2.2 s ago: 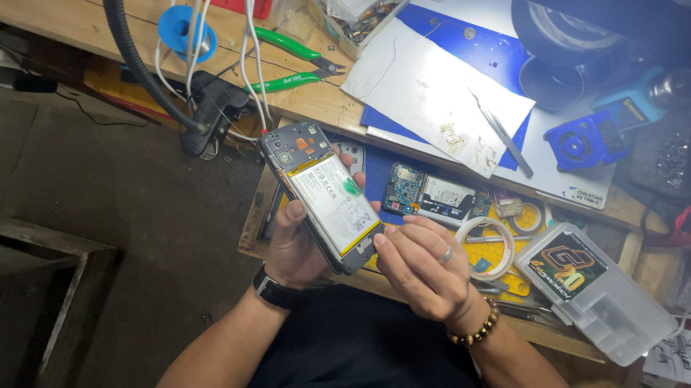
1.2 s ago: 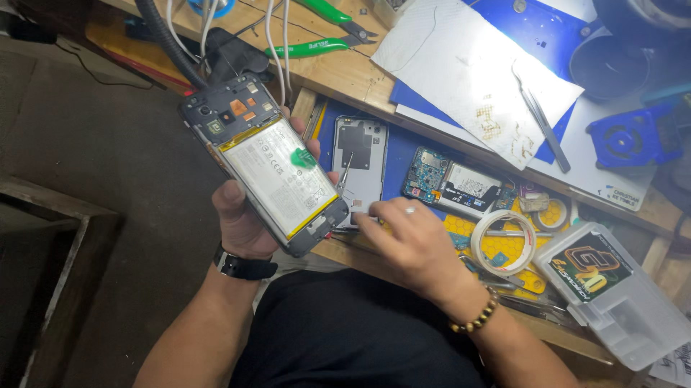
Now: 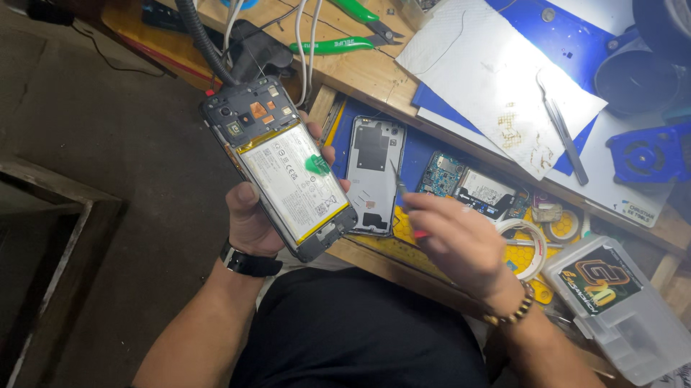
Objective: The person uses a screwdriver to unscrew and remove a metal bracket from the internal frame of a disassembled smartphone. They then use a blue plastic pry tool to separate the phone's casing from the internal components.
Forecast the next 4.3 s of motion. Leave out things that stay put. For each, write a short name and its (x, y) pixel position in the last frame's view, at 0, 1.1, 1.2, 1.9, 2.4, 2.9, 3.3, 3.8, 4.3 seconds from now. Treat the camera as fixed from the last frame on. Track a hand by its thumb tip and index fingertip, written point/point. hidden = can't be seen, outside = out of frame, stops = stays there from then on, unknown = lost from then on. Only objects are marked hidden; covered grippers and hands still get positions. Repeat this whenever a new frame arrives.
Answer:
opened smartphone with exposed silver battery: (280, 168) (386, 217) (386, 217) (389, 219) (392, 223) (390, 221) (391, 221) (386, 220) (369, 196)
silver precision screwdriver with red cap: (406, 202) (477, 206) (477, 206) (476, 208) (487, 209) (484, 211) (482, 212) (486, 210) (500, 231)
left hand: (254, 189)/(302, 122) (367, 223)/(402, 165) (367, 223)/(402, 165) (372, 228)/(406, 171) (380, 235)/(416, 186) (378, 231)/(410, 182) (377, 229)/(409, 180) (370, 225)/(404, 172) (350, 203)/(386, 153)
right hand: (417, 222)/(418, 215) (477, 218)/(506, 211) (475, 217)/(504, 211) (474, 217)/(501, 216) (484, 217)/(510, 210) (477, 213)/(504, 208) (469, 214)/(501, 206) (474, 213)/(506, 204) (495, 240)/(534, 228)

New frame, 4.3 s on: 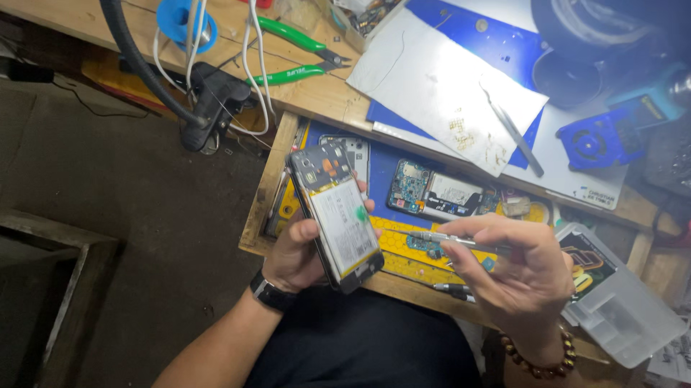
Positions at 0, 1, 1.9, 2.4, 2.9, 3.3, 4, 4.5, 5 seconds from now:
opened smartphone with exposed silver battery: (336, 218) (322, 206) (327, 208) (326, 207) (324, 209) (328, 207) (318, 200) (306, 194) (260, 174)
silver precision screwdriver with red cap: (453, 239) (432, 258) (429, 242) (425, 243) (424, 244) (425, 244) (431, 238) (452, 229) (383, 235)
left hand: (314, 226)/(351, 175) (306, 219)/(335, 164) (318, 223)/(340, 171) (318, 223)/(343, 172) (317, 224)/(343, 171) (318, 224)/(346, 174) (314, 221)/(330, 170) (292, 213)/(319, 162) (244, 195)/(275, 129)
right hand: (453, 248)/(484, 233) (425, 264)/(447, 251) (419, 240)/(436, 218) (414, 241)/(432, 218) (414, 245)/(435, 222) (416, 250)/(431, 224) (419, 244)/(444, 223) (432, 234)/(465, 202) (376, 239)/(397, 218)

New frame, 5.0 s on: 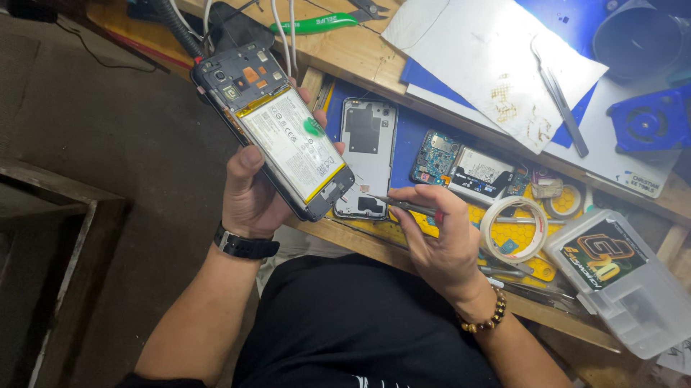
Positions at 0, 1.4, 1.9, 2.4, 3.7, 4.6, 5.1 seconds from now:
opened smartphone with exposed silver battery: (275, 131) (369, 206) (367, 208) (366, 207) (374, 208) (333, 172) (325, 161)
silver precision screwdriver with red cap: (404, 205) (472, 174) (466, 174) (465, 181) (453, 200) (466, 222) (429, 241)
left hand: (259, 153)/(291, 82) (349, 219)/(385, 150) (343, 213)/(387, 153) (345, 215)/(385, 155) (358, 219)/(396, 163) (315, 186)/(351, 131) (310, 178)/(335, 118)
right hand: (395, 209)/(421, 187) (463, 178)/(506, 160) (457, 178)/(497, 159) (452, 186)/(493, 166) (435, 207)/(476, 192) (448, 225)/(499, 203) (417, 251)/(453, 224)

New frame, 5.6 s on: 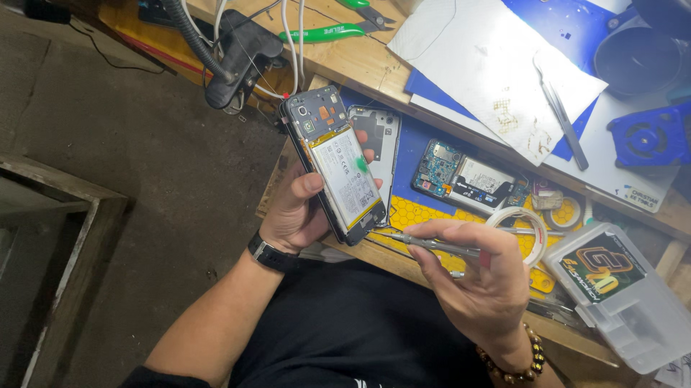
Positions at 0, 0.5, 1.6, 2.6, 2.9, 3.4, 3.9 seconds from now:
silver precision screwdriver with red cap: (432, 245) (429, 232) (428, 231) (428, 233) (432, 231) (428, 225) (437, 226)
right hand: (415, 255)/(449, 229) (417, 238)/(442, 208) (415, 238)/(444, 205) (415, 239)/(442, 214) (425, 235)/(455, 214) (416, 226)/(438, 206) (428, 230)/(454, 208)

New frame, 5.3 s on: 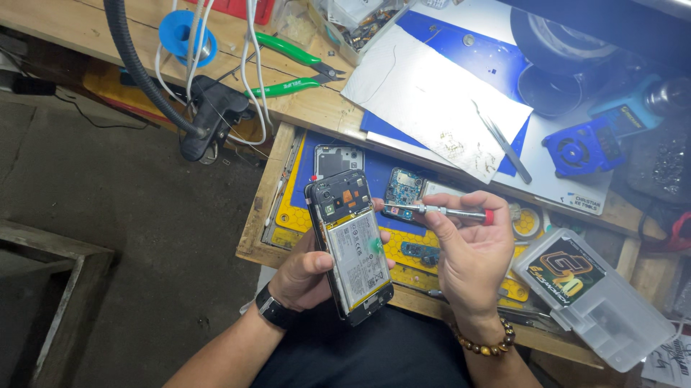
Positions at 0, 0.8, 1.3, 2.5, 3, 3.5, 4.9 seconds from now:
opened smartphone with exposed silver battery: (351, 247) (345, 243) (345, 242) (347, 243) (347, 242) (318, 211) (310, 205)
silver precision screwdriver with red cap: (438, 211) (429, 220) (433, 216) (432, 221) (429, 222) (436, 243) (398, 241)
left hand: (330, 258)/(366, 196) (320, 249)/(360, 193) (321, 248)/(359, 190) (323, 250)/(361, 191) (325, 250)/(362, 191) (298, 224)/(334, 170) (306, 227)/(330, 175)
right hand: (437, 214)/(463, 197) (420, 226)/(449, 209) (423, 219)/(454, 206) (422, 223)/(450, 211) (416, 226)/(446, 214) (424, 247)/(463, 230) (395, 246)/(409, 225)

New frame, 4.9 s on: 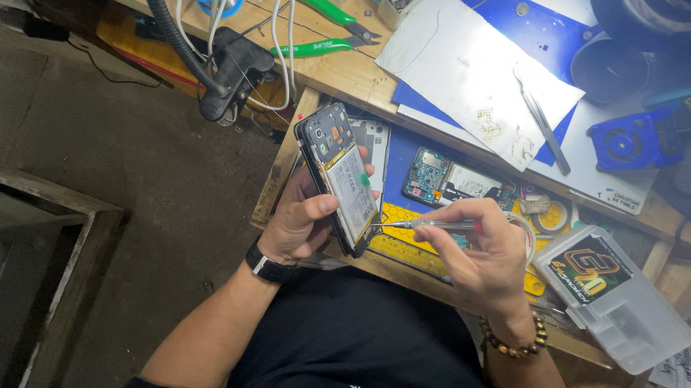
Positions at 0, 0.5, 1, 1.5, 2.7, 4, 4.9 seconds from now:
opened smartphone with exposed silver battery: (338, 179) (339, 180) (339, 180) (338, 180) (335, 175) (295, 161) (371, 220)
silver precision screwdriver with red cap: (428, 224) (426, 217) (426, 216) (427, 217) (426, 217) (422, 230) (464, 191)
left hand: (334, 201)/(359, 150) (334, 201)/(355, 148) (335, 201)/(355, 148) (334, 199)/(354, 147) (330, 194)/(346, 142) (287, 181)/(315, 120) (351, 227)/(392, 172)
right hand: (423, 230)/(441, 209) (420, 225)/(441, 196) (415, 226)/(438, 195) (415, 226)/(440, 195) (421, 219)/(447, 196) (405, 233)/(429, 212) (459, 196)/(491, 179)

